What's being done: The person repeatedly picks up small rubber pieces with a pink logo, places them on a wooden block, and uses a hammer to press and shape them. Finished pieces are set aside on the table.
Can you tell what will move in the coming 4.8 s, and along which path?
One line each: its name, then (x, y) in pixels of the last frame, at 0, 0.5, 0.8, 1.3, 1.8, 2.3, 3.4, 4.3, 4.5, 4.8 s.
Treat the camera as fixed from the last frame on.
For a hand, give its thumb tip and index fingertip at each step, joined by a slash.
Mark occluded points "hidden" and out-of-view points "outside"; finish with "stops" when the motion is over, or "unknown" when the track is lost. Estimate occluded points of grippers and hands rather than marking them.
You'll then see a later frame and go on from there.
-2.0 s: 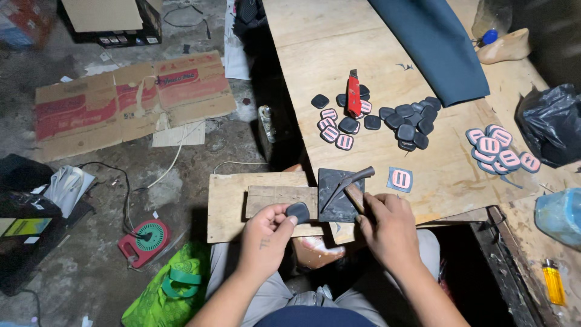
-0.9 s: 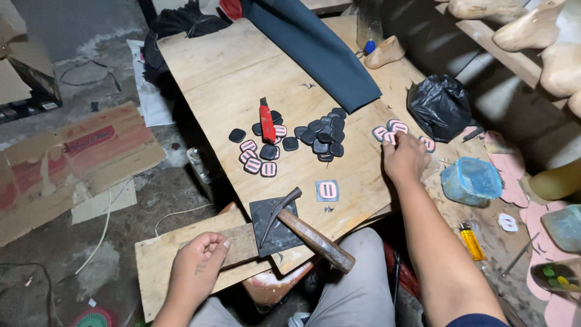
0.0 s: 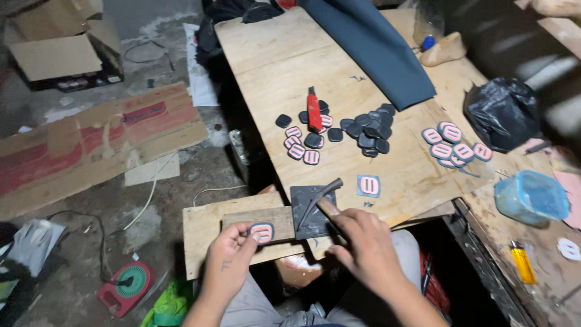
hammer with wooden handle: (332, 213) (334, 197) (301, 174) (225, 173) (232, 176) (233, 175) (224, 177) (222, 179) (224, 174) (229, 179)
rubber piece with pink logo and black back: (261, 233) (208, 233) (215, 234) (215, 234) (219, 232) (221, 229) stops
left hand: (257, 235)/(261, 226) (219, 229)/(222, 225) (225, 228)/(226, 219) (228, 226)/(222, 220) (226, 223)/(224, 218) (225, 221)/(224, 216) (230, 218)/(227, 217) (228, 219)/(225, 216) (229, 220)/(227, 216) (228, 222)/(228, 221)
right hand: (335, 250)/(338, 219) (344, 218)/(353, 191) (292, 200)/(299, 187) (228, 208)/(242, 187) (234, 213)/(252, 200) (238, 213)/(256, 198) (239, 208)/(251, 192) (239, 210)/(250, 195) (235, 207)/(248, 193) (243, 214)/(256, 198)

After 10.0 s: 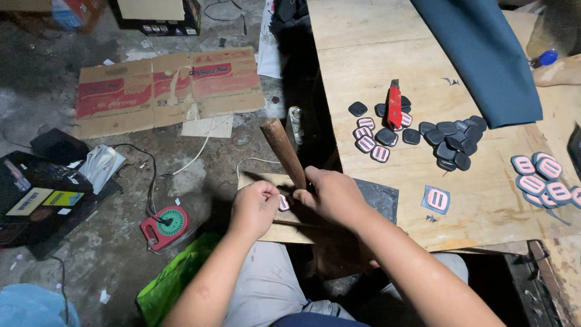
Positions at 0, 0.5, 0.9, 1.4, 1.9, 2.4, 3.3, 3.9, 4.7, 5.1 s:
hammer with wooden handle: (287, 158) (293, 160) (294, 160) (294, 155) (294, 156) (291, 160) (283, 170) (369, 232) (314, 211) (366, 221)
rubber piece with pink logo and black back: (283, 203) (284, 203) (287, 202) (282, 201) (283, 203) (283, 205) (285, 207) (288, 204) (289, 214) (322, 221)
left hand: (275, 199)/(276, 197) (275, 196)/(274, 197) (279, 195)/(277, 194) (280, 198)/(280, 196) (277, 197)/(278, 195) (275, 198)/(275, 196) (283, 205)/(276, 203) (287, 214)/(282, 205) (288, 216)/(285, 208) (324, 234)/(321, 221)
right hand: (297, 194)/(310, 182) (299, 197)/(311, 185) (299, 197)/(312, 184) (297, 194)/(313, 183) (302, 196)/(315, 184) (302, 197)/(311, 182) (300, 203)/(309, 188) (367, 228)/(354, 205) (310, 218)/(311, 199) (360, 236)/(361, 211)

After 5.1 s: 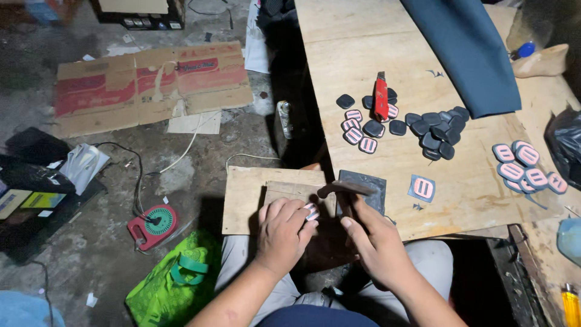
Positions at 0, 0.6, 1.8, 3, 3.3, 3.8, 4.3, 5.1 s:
hammer with wooden handle: (354, 211) (350, 227) (352, 230) (376, 213) (372, 209) (382, 218) (399, 227) (416, 245)
rubber piece with pink logo and black back: (310, 212) (314, 212) (317, 212) (309, 204) (319, 217) (328, 236) (316, 230) (320, 235)
left hand: (313, 225)/(309, 212) (314, 226)/(313, 217) (323, 225)/(318, 204) (307, 210)/(310, 202) (314, 222)/(313, 209) (332, 236)/(336, 230) (319, 228)/(323, 225) (324, 234)/(327, 234)
right hand: (348, 225)/(349, 201) (343, 238)/(344, 217) (348, 242)/(350, 223) (376, 232)/(383, 203) (371, 226)/(379, 200) (360, 239)/(364, 225) (395, 248)/(399, 222) (405, 265)/(395, 237)

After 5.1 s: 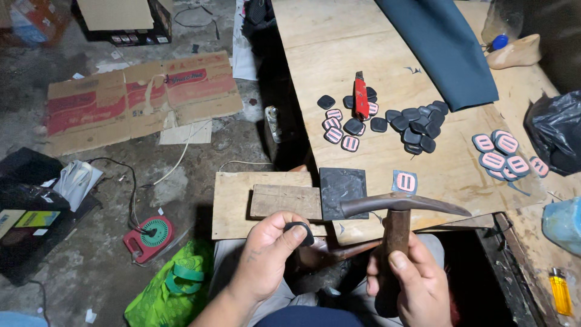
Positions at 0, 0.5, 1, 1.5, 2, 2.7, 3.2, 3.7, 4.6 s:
hammer with wooden handle: (396, 238) (388, 244) (368, 248) (388, 236) (391, 232) (367, 203) stops
rubber piece with pink logo and black back: (300, 233) (295, 225) (298, 221) (296, 225) (300, 224) (303, 234) (329, 233) hidden hidden
left hand: (303, 233)/(307, 232) (299, 221)/(305, 224) (304, 219)/(306, 213) (304, 227)/(309, 232) (306, 228)/(310, 227) (292, 216)/(305, 235) (320, 233)/(323, 232) (280, 188)/(273, 173) (277, 179)/(275, 195)
right hand: (386, 258)/(376, 231) (381, 262)/(374, 234) (368, 262)/(359, 241) (387, 253)/(376, 230) (388, 252)/(378, 232) (369, 229)/(376, 194) (333, 243)/(332, 226) (462, 129)/(481, 124) (438, 155)/(466, 139)

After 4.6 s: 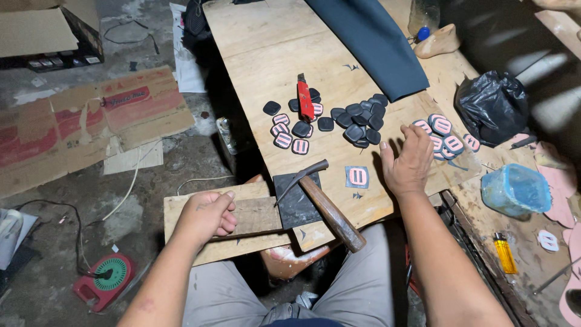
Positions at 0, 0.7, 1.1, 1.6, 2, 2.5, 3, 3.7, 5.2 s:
hammer with wooden handle: (325, 204) (325, 204) (325, 204) (325, 204) (325, 204) (331, 186) (278, 151) (192, 179) (202, 176)
rubber piece with pink logo: (421, 126) (422, 125) (408, 138) (404, 146) (274, 240) (211, 218) stops
left hand: (231, 194)/(232, 211) (232, 195)/(233, 210) (229, 195)/(232, 207) (231, 197)/(233, 205) (270, 238)/(276, 232) (210, 214)/(213, 211) (213, 213)/(213, 209) (211, 213)/(210, 214) (213, 218)/(209, 214)
right hand: (383, 146)/(404, 127) (400, 138)/(419, 126) (401, 139)/(417, 133) (393, 145)/(404, 141) (288, 245)/(295, 211) (356, 215)/(366, 192) (265, 179)/(273, 167) (225, 207)/(230, 191) (231, 207)/(237, 191)

